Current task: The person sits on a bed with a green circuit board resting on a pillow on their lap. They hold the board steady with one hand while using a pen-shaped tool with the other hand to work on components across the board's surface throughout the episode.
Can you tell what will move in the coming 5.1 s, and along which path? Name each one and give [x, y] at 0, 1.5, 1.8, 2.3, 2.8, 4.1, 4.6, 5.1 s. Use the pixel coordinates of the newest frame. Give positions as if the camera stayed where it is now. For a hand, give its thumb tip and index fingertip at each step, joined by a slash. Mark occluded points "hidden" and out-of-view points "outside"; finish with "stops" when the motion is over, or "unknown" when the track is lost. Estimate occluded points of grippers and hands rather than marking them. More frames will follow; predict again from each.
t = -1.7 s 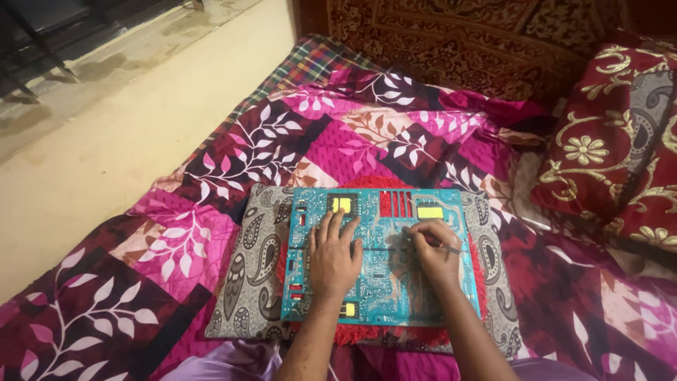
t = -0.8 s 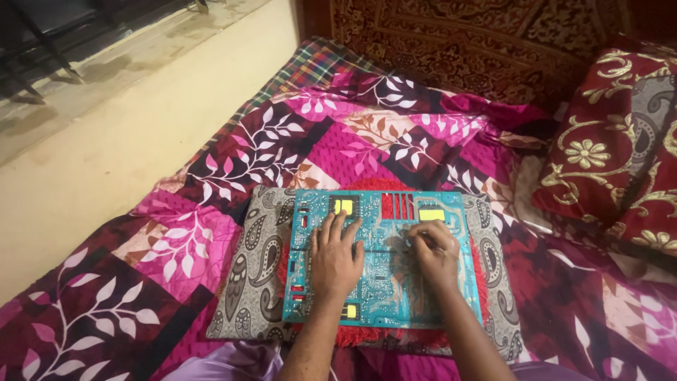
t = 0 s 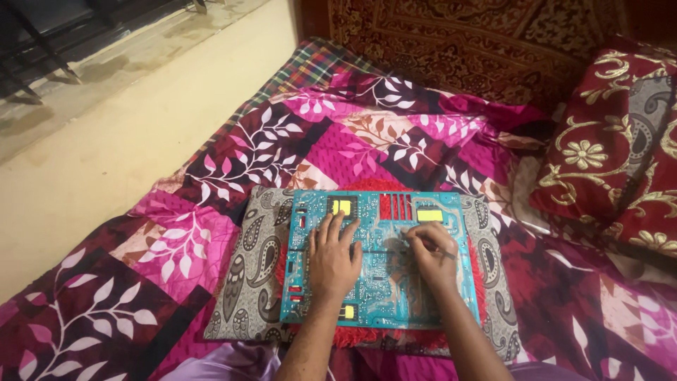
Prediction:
right hand: [413, 236]/[411, 235] [416, 236]/[414, 235] [459, 216]/[451, 222] [436, 252]/[427, 226] [431, 254]/[412, 230] [412, 255]/[412, 235] [410, 254]/[412, 237] [416, 253]/[407, 235]

